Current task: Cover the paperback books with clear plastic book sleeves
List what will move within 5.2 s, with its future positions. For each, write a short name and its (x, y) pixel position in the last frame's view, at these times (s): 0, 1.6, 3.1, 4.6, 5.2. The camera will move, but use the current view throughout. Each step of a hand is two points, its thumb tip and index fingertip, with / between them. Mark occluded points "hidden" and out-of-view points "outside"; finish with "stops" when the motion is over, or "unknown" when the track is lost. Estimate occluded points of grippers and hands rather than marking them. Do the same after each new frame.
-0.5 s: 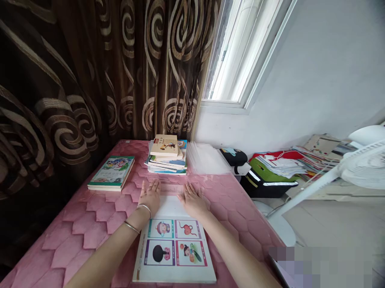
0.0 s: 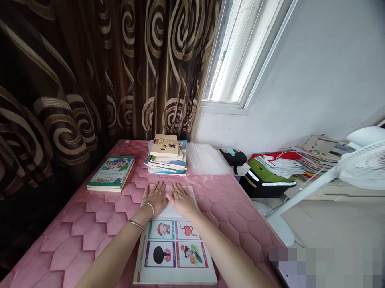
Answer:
left hand: (167, 198)/(165, 184) (174, 208)/(172, 196) (174, 208)/(172, 196) (162, 186)/(165, 185) (162, 188)/(165, 185)
right hand: (168, 193)/(171, 185) (195, 192)/(192, 194) (191, 187)/(189, 189) (184, 189)/(182, 189) (184, 191)/(182, 190)

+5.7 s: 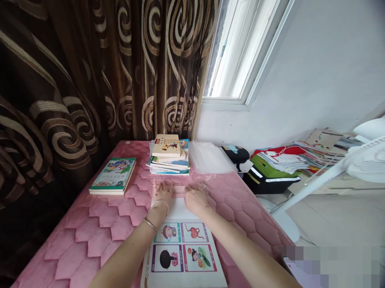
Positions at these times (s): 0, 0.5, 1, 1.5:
left hand: (166, 192)/(172, 185) (167, 192)/(173, 184) (150, 195)/(157, 186) (178, 201)/(176, 187)
right hand: (187, 196)/(184, 189) (168, 191)/(174, 183) (188, 195)/(194, 185) (180, 194)/(188, 182)

